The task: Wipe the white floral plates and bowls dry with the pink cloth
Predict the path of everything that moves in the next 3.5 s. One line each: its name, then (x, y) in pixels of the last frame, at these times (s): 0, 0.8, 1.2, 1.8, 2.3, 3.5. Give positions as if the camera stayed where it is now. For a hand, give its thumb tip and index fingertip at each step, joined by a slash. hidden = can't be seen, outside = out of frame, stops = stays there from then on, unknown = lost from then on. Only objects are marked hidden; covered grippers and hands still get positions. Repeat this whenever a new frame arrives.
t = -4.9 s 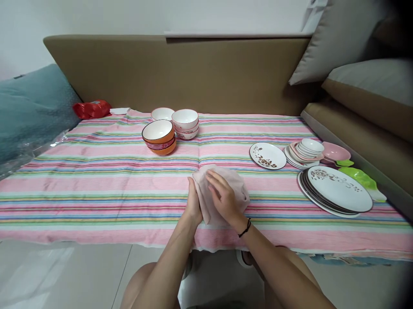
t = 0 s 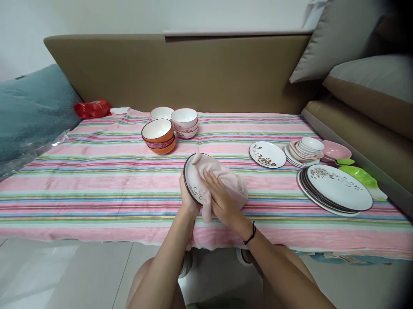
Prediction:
white floral plate with dark rim: (203, 179) (196, 178) (206, 179) (221, 178) (216, 187) (213, 190)
pink cloth: (219, 184) (219, 186) (222, 185) (243, 181) (222, 191) (218, 192)
left hand: (187, 172)/(199, 166) (180, 172)/(202, 167) (189, 170)/(210, 168) (206, 171)/(211, 168) (203, 173)/(211, 181) (206, 179)/(209, 178)
right hand: (206, 194)/(199, 176) (211, 197)/(201, 182) (221, 192)/(212, 193) (248, 165)/(241, 167) (216, 181)/(215, 161) (207, 196)/(210, 176)

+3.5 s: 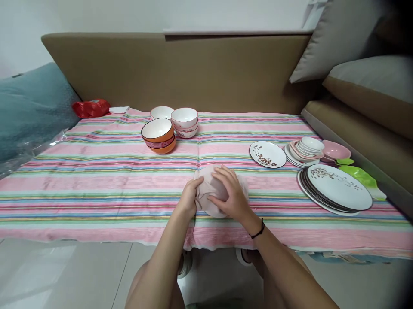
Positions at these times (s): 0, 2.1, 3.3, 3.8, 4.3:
white floral plate with dark rim: (213, 190) (224, 189) hidden hidden hidden
pink cloth: (218, 191) (229, 186) (223, 188) (229, 187) (222, 187)
left hand: (206, 178)/(209, 178) (221, 180)/(231, 174) (192, 169)/(213, 170) unknown
right hand: (207, 196)/(210, 175) (226, 173)/(222, 158) (199, 186)/(198, 170) (221, 174)/(219, 160) (205, 185)/(201, 170)

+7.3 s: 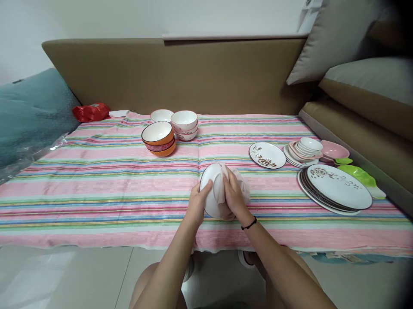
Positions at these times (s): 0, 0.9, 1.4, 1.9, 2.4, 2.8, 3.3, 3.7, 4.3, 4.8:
white floral plate with dark rim: (216, 191) (212, 174) (220, 176) (216, 183) (220, 189) (217, 189) (218, 190) (223, 193) stops
pink cloth: (232, 191) (229, 186) (237, 181) (230, 188) (229, 191) (226, 192) (224, 195) (233, 194) (226, 197) (233, 194)
left hand: (213, 178)/(216, 180) (189, 169)/(199, 164) (201, 171)/(206, 180) (197, 171)/(198, 190) (202, 175)/(207, 194) (197, 172)/(214, 178) (190, 171)/(216, 174) (192, 173)/(217, 172) (200, 175)/(217, 176) (202, 173)/(221, 173)
right hand: (224, 174)/(223, 164) (230, 178)/(224, 173) (244, 164)/(236, 172) (215, 186)/(216, 170) (211, 188)/(207, 170) (208, 193)/(206, 175) (199, 198)/(197, 178) (218, 175)/(216, 166) (205, 198)/(199, 180) (218, 178)/(219, 166)

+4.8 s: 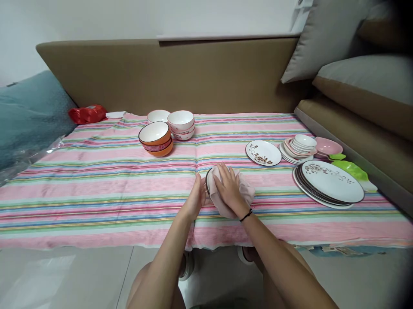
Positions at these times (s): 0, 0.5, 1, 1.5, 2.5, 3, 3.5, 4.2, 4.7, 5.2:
white floral plate with dark rim: (221, 188) (223, 188) (222, 188) (222, 187) (217, 184) (215, 176) (224, 173) (324, 174) (327, 176) (322, 174)
pink cloth: (230, 191) (231, 190) (224, 192) (233, 192) (231, 195) (233, 188) (249, 190) (321, 212) (336, 213) (338, 210)
left hand: (198, 172)/(217, 172) (198, 173)/(221, 172) (195, 173)/(215, 172) (205, 173)/(218, 173) (209, 175)/(212, 176) (197, 167)/(206, 165) (208, 169)/(217, 164) (239, 178)/(242, 171) (235, 179)/(232, 181) (222, 175)/(222, 177)
right hand: (214, 177)/(216, 165) (214, 178)/(212, 164) (203, 192)/(200, 173) (221, 179)/(223, 166) (214, 199)/(216, 179) (237, 176)/(233, 182) (257, 178)/(250, 176) (361, 192)/(349, 191) (364, 186)/(360, 187) (353, 182)/(355, 185)

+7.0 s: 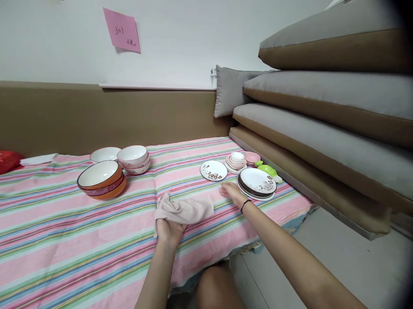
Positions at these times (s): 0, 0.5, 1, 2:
small white floral plate: (214, 171) (229, 167) (247, 164) (261, 179)

